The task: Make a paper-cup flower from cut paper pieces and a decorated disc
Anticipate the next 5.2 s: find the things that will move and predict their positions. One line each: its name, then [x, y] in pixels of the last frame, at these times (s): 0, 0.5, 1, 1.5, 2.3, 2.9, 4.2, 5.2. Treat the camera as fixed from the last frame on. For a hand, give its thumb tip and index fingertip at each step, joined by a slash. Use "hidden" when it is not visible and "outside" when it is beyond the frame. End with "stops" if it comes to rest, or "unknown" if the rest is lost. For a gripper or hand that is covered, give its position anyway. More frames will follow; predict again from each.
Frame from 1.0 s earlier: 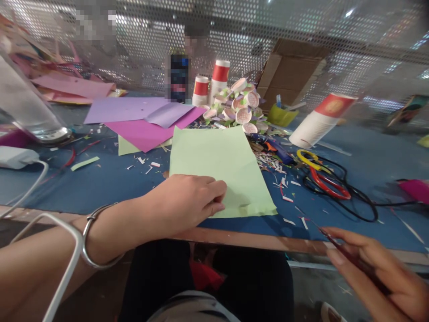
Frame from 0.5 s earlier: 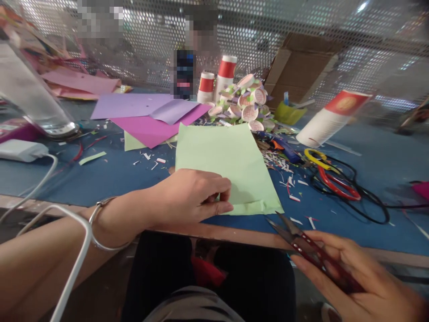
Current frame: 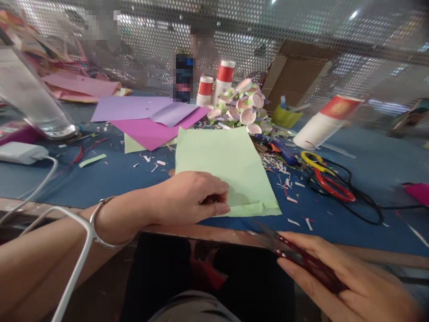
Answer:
dark red thread snips: hidden [279, 242] [263, 235] [262, 235] [261, 232] [260, 230] [257, 230] [264, 238]
light green paper strip: [251, 210] [251, 210] [251, 210] [251, 210] [251, 210] [251, 210] [251, 210] [261, 215]
left hand: [225, 209]/[217, 210] [227, 209]/[217, 212] [226, 210]/[218, 208] [230, 210]/[233, 196] [233, 218]/[235, 196] [232, 218]/[234, 195] [231, 215]/[233, 196] [228, 220]/[217, 221]

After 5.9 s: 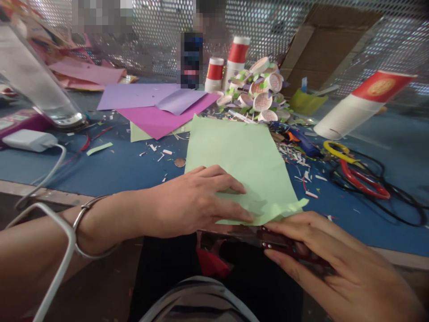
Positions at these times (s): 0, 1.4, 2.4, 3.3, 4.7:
dark red thread snips: [278, 241] [266, 242] [245, 239] [235, 240] [251, 235]
light green paper strip: [275, 215] [273, 213] [266, 201] [265, 204] [280, 239]
left hand: [238, 231]/[250, 221] [231, 223]/[250, 213] [230, 217]/[244, 211] [229, 217]/[248, 211] [225, 214]/[217, 207]
right hand: [271, 248]/[264, 231] [258, 249]/[257, 232] [239, 244]/[235, 229] [228, 243]/[223, 229] [245, 241]/[242, 227]

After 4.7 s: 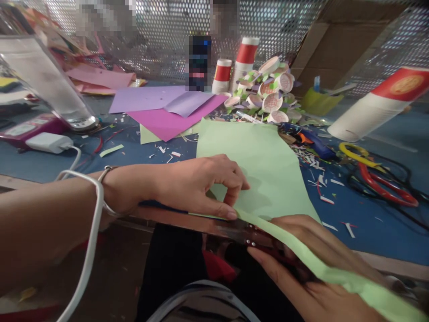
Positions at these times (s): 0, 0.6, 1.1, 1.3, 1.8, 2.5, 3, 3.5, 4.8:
dark red thread snips: [263, 241] [259, 241] [251, 237] [247, 238] [252, 235] [247, 236] [238, 233] [240, 233] [249, 232]
light green paper strip: [298, 249] [279, 252] [274, 245] [272, 242] [277, 242] [274, 246] [266, 244] [276, 244] [281, 247]
left hand: [236, 218]/[228, 211] [216, 222]/[210, 219] [206, 218]/[200, 215] [201, 215]/[198, 214] [206, 210]/[202, 211] [206, 211]/[200, 213] [204, 210]/[199, 211] [202, 211]/[197, 212] [212, 208]/[204, 208]
right hand: [257, 247]/[253, 232] [255, 241]/[248, 228] [249, 240]/[241, 225] [241, 241]/[236, 222] [248, 239]/[241, 220] [242, 236]/[235, 220] [233, 232]/[226, 218] [234, 229]/[230, 221] [241, 234]/[234, 225]

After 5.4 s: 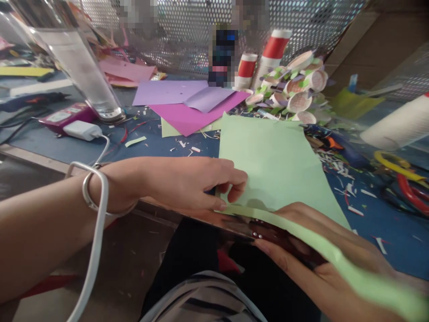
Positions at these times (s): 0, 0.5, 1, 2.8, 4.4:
dark red thread snips: [271, 234] [277, 239] [268, 239] [404, 250] [414, 219]
light green paper strip: [308, 237] [295, 208] [293, 203] hidden [305, 173]
left hand: [224, 208]/[229, 206] [223, 214]/[246, 213] [220, 215]/[247, 215] [235, 213]/[250, 216] unknown
right hand: [266, 235]/[261, 226] [270, 244]/[260, 225] [262, 241]/[250, 223] [374, 245]/[371, 224] [359, 202]/[342, 201]

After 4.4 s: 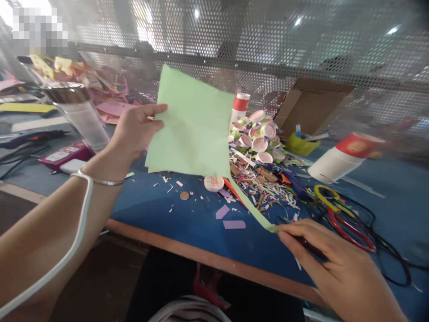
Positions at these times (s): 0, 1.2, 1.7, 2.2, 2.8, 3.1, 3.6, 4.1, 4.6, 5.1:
light green paper strip: [253, 209] [226, 157] [220, 162] [236, 173] [240, 189] [240, 180] [242, 180] [238, 192] [236, 197] [236, 199]
right hand: [284, 235]/[277, 233] [233, 175]/[236, 185] [241, 179]/[235, 169] [240, 177]/[238, 179] [242, 177]/[246, 180] [244, 173]/[251, 166] [245, 172]/[253, 157] [244, 176]/[247, 167] [241, 178]/[243, 172] [244, 177]/[242, 181]

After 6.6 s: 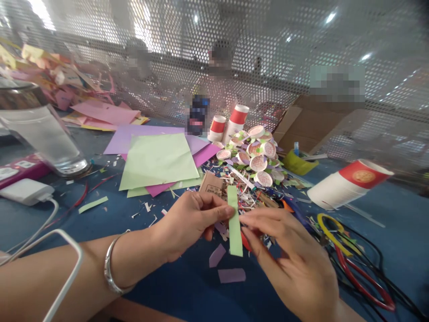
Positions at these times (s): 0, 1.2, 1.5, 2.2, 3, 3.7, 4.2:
light green paper strip: [235, 222] [243, 220] [242, 221] [236, 231] [241, 239] [237, 235] [234, 220]
left hand: [244, 212]/[230, 221] [243, 233]/[233, 243] [239, 226]/[235, 225] [243, 222]/[228, 203] [248, 257]/[243, 219] [251, 225]/[228, 207] [239, 215]/[232, 205]
right hand: [250, 229]/[241, 220] [245, 225]/[249, 228] [241, 226]/[247, 228] [243, 223]/[242, 220] [245, 221]/[243, 231] [245, 221]/[244, 226] [243, 230]/[238, 230]

